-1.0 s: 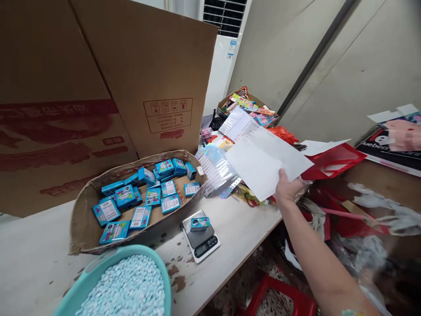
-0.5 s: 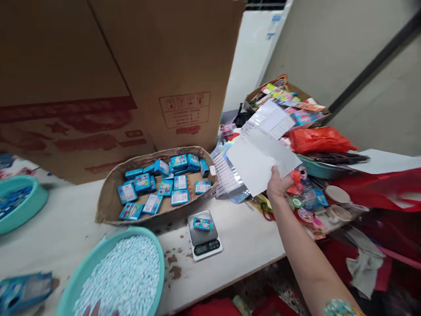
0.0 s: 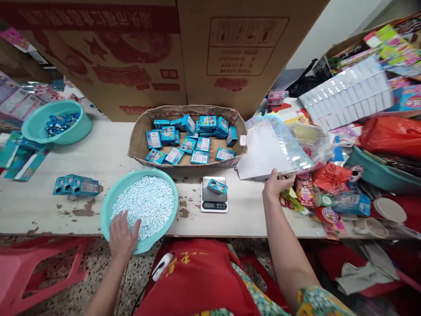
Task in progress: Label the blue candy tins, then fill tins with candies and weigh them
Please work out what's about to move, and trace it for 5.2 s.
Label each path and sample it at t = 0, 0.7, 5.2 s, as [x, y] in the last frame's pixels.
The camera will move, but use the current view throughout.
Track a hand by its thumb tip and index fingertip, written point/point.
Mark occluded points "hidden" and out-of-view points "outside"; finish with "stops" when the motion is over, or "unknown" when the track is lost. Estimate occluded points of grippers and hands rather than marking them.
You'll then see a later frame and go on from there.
white label sheet: [286, 149] [254, 157] [254, 157]
left hand: [139, 221]/[127, 210] [163, 209]/[164, 200] [121, 212]/[128, 213]

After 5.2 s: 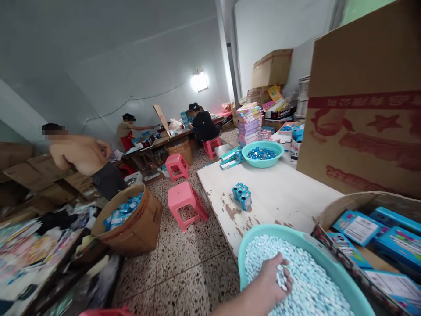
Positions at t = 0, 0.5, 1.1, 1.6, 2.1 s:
blue candy tin: hidden hidden outside [338, 303] [337, 299]
handful of pale blue candies: [282, 277] [285, 272] [290, 265] [315, 269] [325, 272]

